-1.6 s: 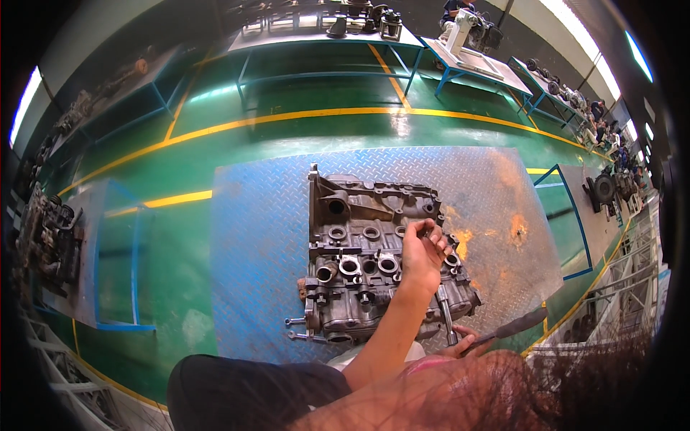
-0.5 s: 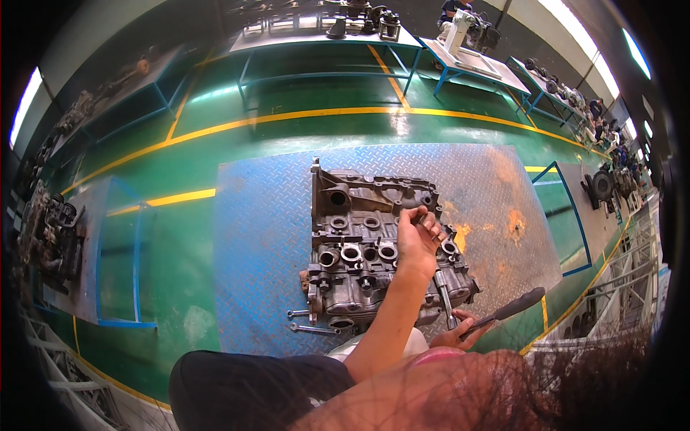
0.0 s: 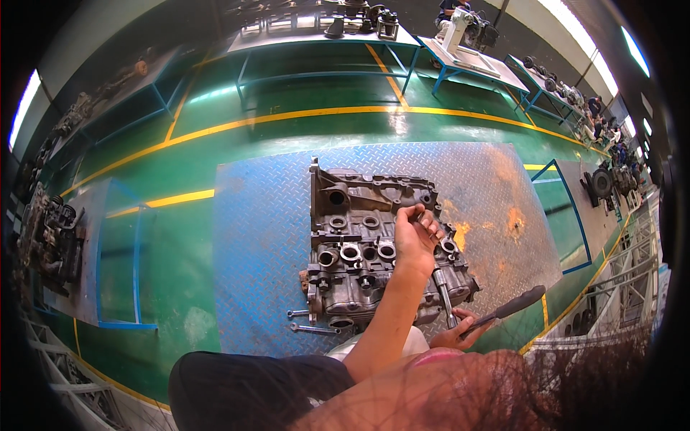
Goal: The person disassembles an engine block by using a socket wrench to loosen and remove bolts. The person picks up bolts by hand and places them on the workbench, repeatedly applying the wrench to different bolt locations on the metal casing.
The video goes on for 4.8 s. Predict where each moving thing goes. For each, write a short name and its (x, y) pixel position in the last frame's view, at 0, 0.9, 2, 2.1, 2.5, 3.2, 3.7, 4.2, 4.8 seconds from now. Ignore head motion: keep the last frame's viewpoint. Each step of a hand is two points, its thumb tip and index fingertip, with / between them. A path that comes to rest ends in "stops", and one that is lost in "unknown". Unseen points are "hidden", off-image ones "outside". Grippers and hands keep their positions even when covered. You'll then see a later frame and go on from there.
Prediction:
socket wrench with black handle: (483, 320) (484, 319) (454, 304) (493, 304) (491, 293) (497, 300) (490, 311) (435, 321) (471, 304)
left hand: (414, 208)/(421, 208) (413, 208)/(421, 209) (406, 215)/(419, 205) (392, 214)/(404, 201) (363, 204)/(376, 190) (394, 202)/(405, 185) (422, 208)/(440, 197) (436, 210)/(451, 205) (497, 256)/(496, 235)
right hand: (473, 319)/(494, 313) (473, 319)/(493, 314) (456, 311)/(472, 302) (467, 302)/(487, 292) (482, 301)/(495, 290) (481, 300)/(495, 290) (482, 307)/(492, 299) (449, 312)/(441, 307) (460, 305)/(478, 298)

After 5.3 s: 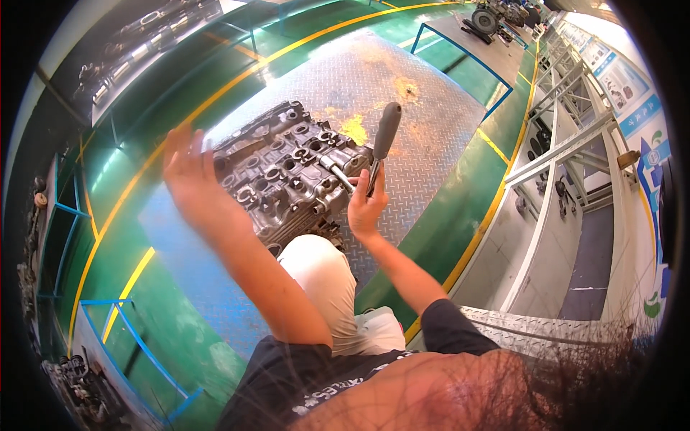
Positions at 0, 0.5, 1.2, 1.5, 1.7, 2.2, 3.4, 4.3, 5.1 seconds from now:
socket wrench with black handle: (374, 169) (374, 172) (367, 172) (371, 169) (374, 172) (377, 172) (338, 201) (359, 180) (394, 149)
left hand: (174, 153)/(177, 129) (174, 151)/(177, 129) (182, 148)/(185, 127) (183, 145)/(187, 124) (186, 145)/(191, 123) (189, 144)/(195, 122) unknown
right hand: (354, 178)/(366, 159) (359, 178)/(373, 159) (357, 178)/(367, 161) (355, 174)/(359, 157) (368, 173)/(380, 157) (363, 177)/(369, 160) (352, 181)/(348, 166) (357, 181)/(356, 167) (384, 158)/(380, 147)

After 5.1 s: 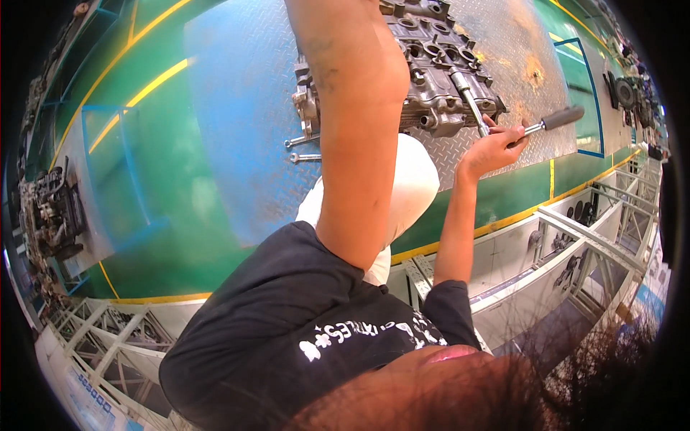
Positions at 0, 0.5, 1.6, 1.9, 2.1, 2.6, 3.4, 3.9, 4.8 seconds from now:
socket wrench with black handle: (530, 129) (535, 124) (468, 111) (535, 122) (450, 126) (484, 132) (516, 132) (522, 123) (493, 127)
left hand: outside outside outside outside outside (365, 70)/(364, 52) (359, 80)/(364, 61) stops
right hand: (517, 128)/(518, 115) (527, 125)/(522, 112) (474, 128)/(477, 114) (520, 122)/(522, 113) (472, 128)/(474, 116) (478, 124)/(487, 116) (503, 129)/(499, 120) (499, 122)/(496, 114) (487, 122)/(489, 114)

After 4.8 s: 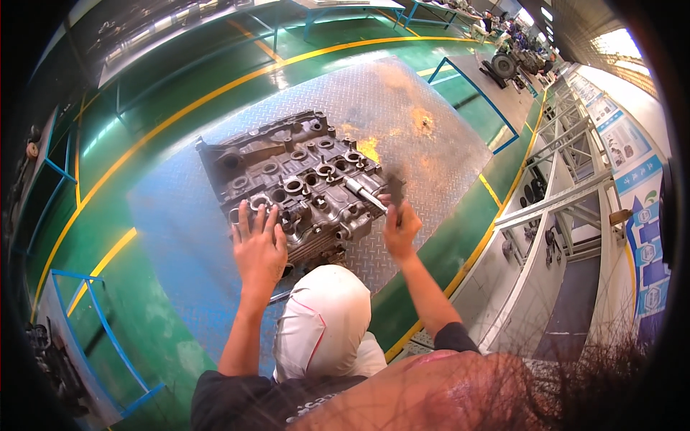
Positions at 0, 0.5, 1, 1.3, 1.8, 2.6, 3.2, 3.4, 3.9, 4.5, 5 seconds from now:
socket wrench with black handle: (395, 205) (405, 211) (414, 209) (416, 209) (417, 213) (420, 210) (418, 204) (421, 205) (501, 166) (473, 169) (466, 181)
right hand: (388, 205)/(386, 198) (395, 210)/(389, 209) (402, 208)/(396, 207) (402, 210)/(396, 208) (402, 211)/(396, 210) (403, 211)/(400, 208) (403, 206)/(396, 206) (408, 207)/(402, 212) (503, 166)/(489, 171) (479, 171)/(479, 180) (475, 177)/(474, 186)

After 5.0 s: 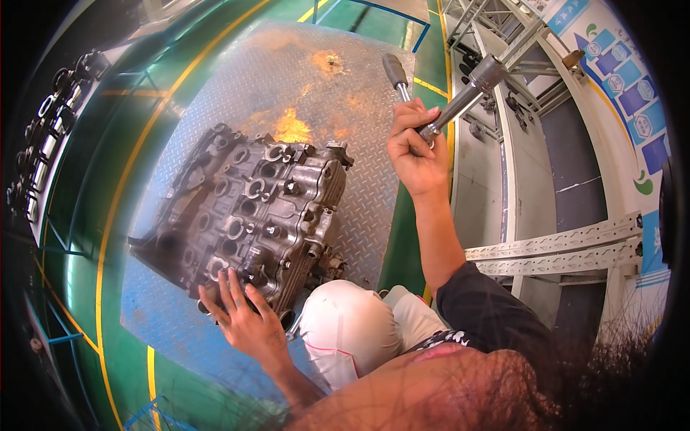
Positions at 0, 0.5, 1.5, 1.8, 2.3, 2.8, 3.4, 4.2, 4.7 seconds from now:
socket wrench with black handle: (415, 111) (421, 106) (406, 142) (365, 177) (375, 171) (370, 153) (354, 157) (340, 172) (344, 176)
left hand: (247, 287)/(232, 273) (246, 284)/(231, 271) (250, 283)/(232, 270) (252, 288)/(233, 273) (251, 285)/(232, 268) (244, 273)/(216, 261) stops
right hand: (423, 101)/(428, 112) (427, 104)/(426, 109) (400, 146)/(392, 170) (345, 183)/(351, 187) (358, 180)/(356, 180) (361, 159)/(345, 166) (342, 165)/(332, 166) (334, 181)/(331, 185) (335, 183)/(331, 178)

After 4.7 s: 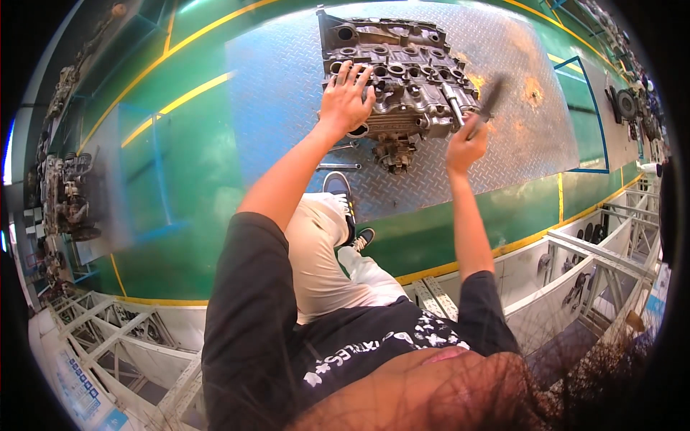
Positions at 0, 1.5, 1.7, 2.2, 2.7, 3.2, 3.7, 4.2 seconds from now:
socket wrench with black handle: (478, 123) (503, 123) (445, 123) (458, 120) (481, 111) (502, 117) (504, 114) (521, 214)
right hand: (470, 119)/(471, 115) (492, 116)/(489, 108) (456, 118)/(457, 106) (459, 119)/(464, 105) (458, 112)/(465, 99) (485, 107)/(491, 101) (494, 109)/(484, 107) (520, 212)/(507, 205)

